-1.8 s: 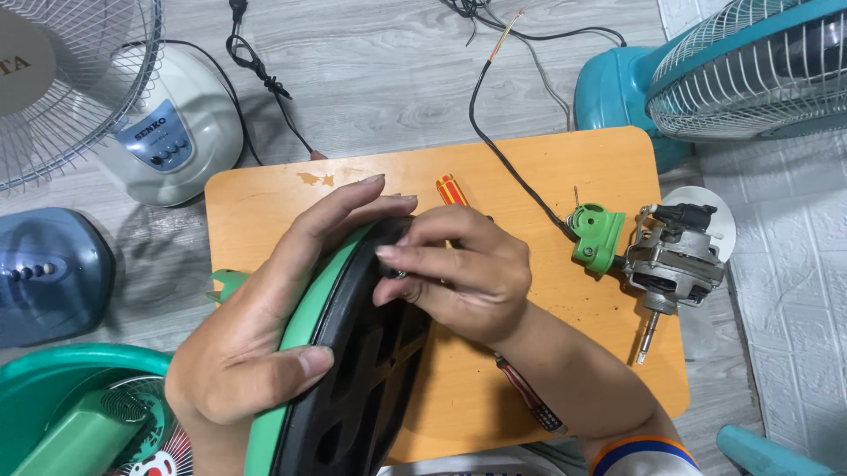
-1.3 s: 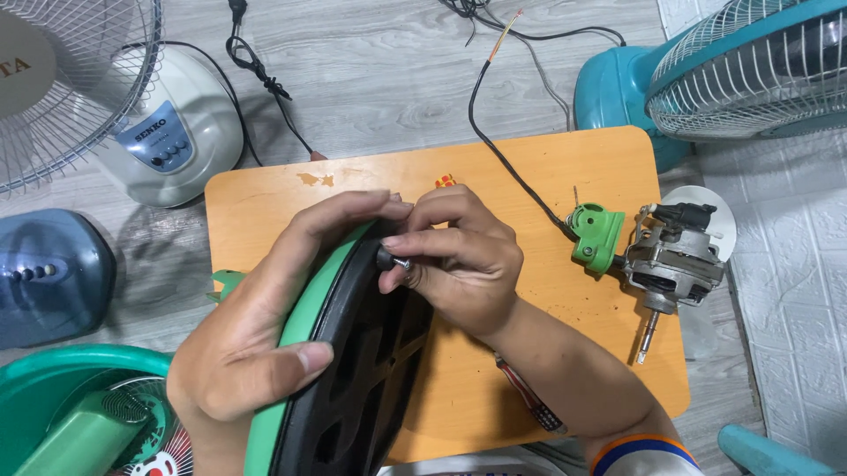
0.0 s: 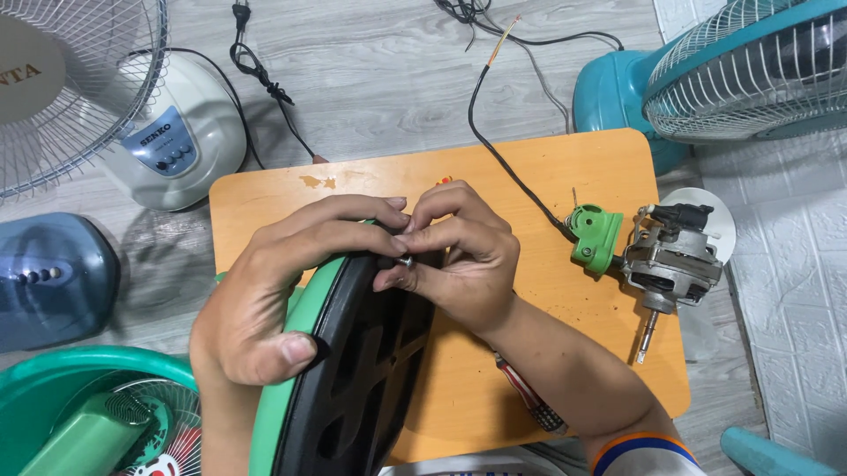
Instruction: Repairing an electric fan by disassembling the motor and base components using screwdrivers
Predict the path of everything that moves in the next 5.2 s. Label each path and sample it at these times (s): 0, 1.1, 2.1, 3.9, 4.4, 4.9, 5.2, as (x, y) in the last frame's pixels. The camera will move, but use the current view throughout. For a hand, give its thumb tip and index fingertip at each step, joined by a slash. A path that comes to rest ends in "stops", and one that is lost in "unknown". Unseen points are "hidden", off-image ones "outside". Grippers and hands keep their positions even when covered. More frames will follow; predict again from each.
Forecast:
green fan base with black underside: (347, 370) (353, 357) (343, 366) hidden hidden hidden (280, 343)
round black cap with bolt: hidden (501, 306) (496, 316) (477, 325) (477, 306) (493, 309) (493, 309)
left hand: (310, 357)/(398, 258) (307, 368)/(391, 270) (284, 352)/(352, 248) unknown
right hand: (379, 287)/(406, 256) (532, 235)/(535, 211) (514, 311)/(512, 303) (490, 307)/(480, 302) (500, 305)/(504, 314) (514, 291)/(512, 296) (520, 259)/(518, 241)

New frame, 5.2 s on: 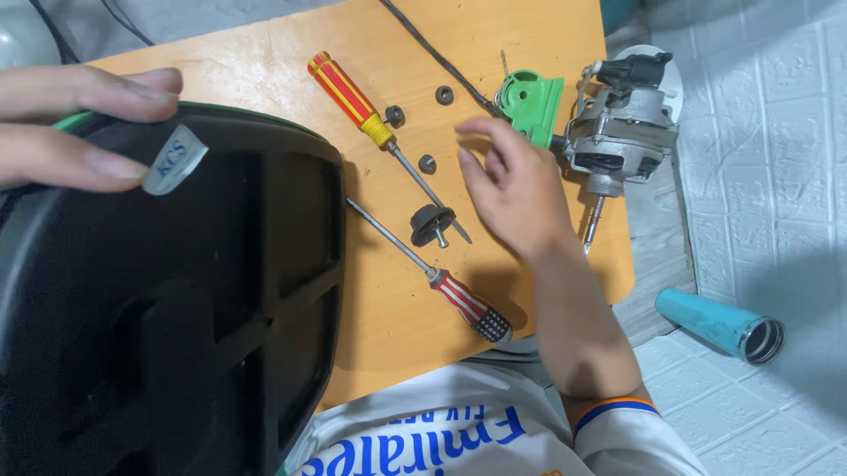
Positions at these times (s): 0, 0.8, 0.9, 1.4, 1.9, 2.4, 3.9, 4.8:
green fan base with black underside: (165, 297) (180, 362) stops
round black cap with bolt: (431, 223) (431, 223) (431, 223) (431, 223) (431, 223) (443, 204) (443, 241) (443, 241)
small black rubber foot: (445, 95) (440, 93) (441, 95) hidden hidden hidden outside outside
left hand: (119, 206)/(132, 184) outside outside outside outside/(99, 470) outside outside outside
right hand: (468, 157)/(463, 135) (448, 107)/(456, 85) (443, 143)/(448, 106) outside (441, 241)/(427, 213) (457, 186)/(439, 174) (476, 184)/(468, 165) (544, 249)/(533, 249)

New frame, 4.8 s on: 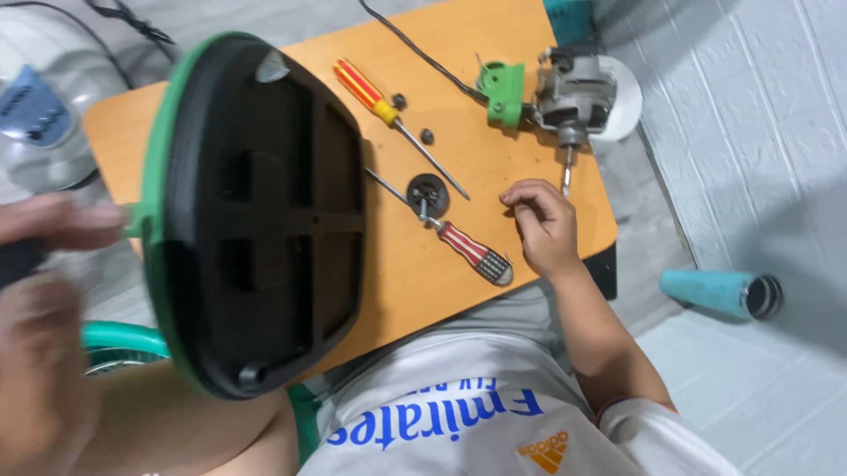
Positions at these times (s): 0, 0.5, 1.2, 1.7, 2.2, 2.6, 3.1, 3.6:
small black rubber foot: (16, 260) (84, 276) (217, 307) (364, 374) (372, 368) (382, 359) (378, 351) hidden
small silver screw: hidden (514, 243) (467, 334) (401, 374) (400, 371) hidden hidden hidden
left hand: (94, 271)/(89, 215) (70, 299)/(75, 225) (262, 327)/(197, 295) (364, 384)/(352, 375) (371, 367)/(365, 366) (361, 369)/(372, 360) (384, 370)/(383, 326) (380, 377)/(403, 330)
right hand: (519, 208)/(509, 207) (512, 245)/(512, 233) (475, 342)/(486, 304) (414, 406)/(421, 357) (422, 394)/(423, 346) (402, 387)/(417, 343) (385, 374)/(410, 330) (369, 360)/(383, 304)

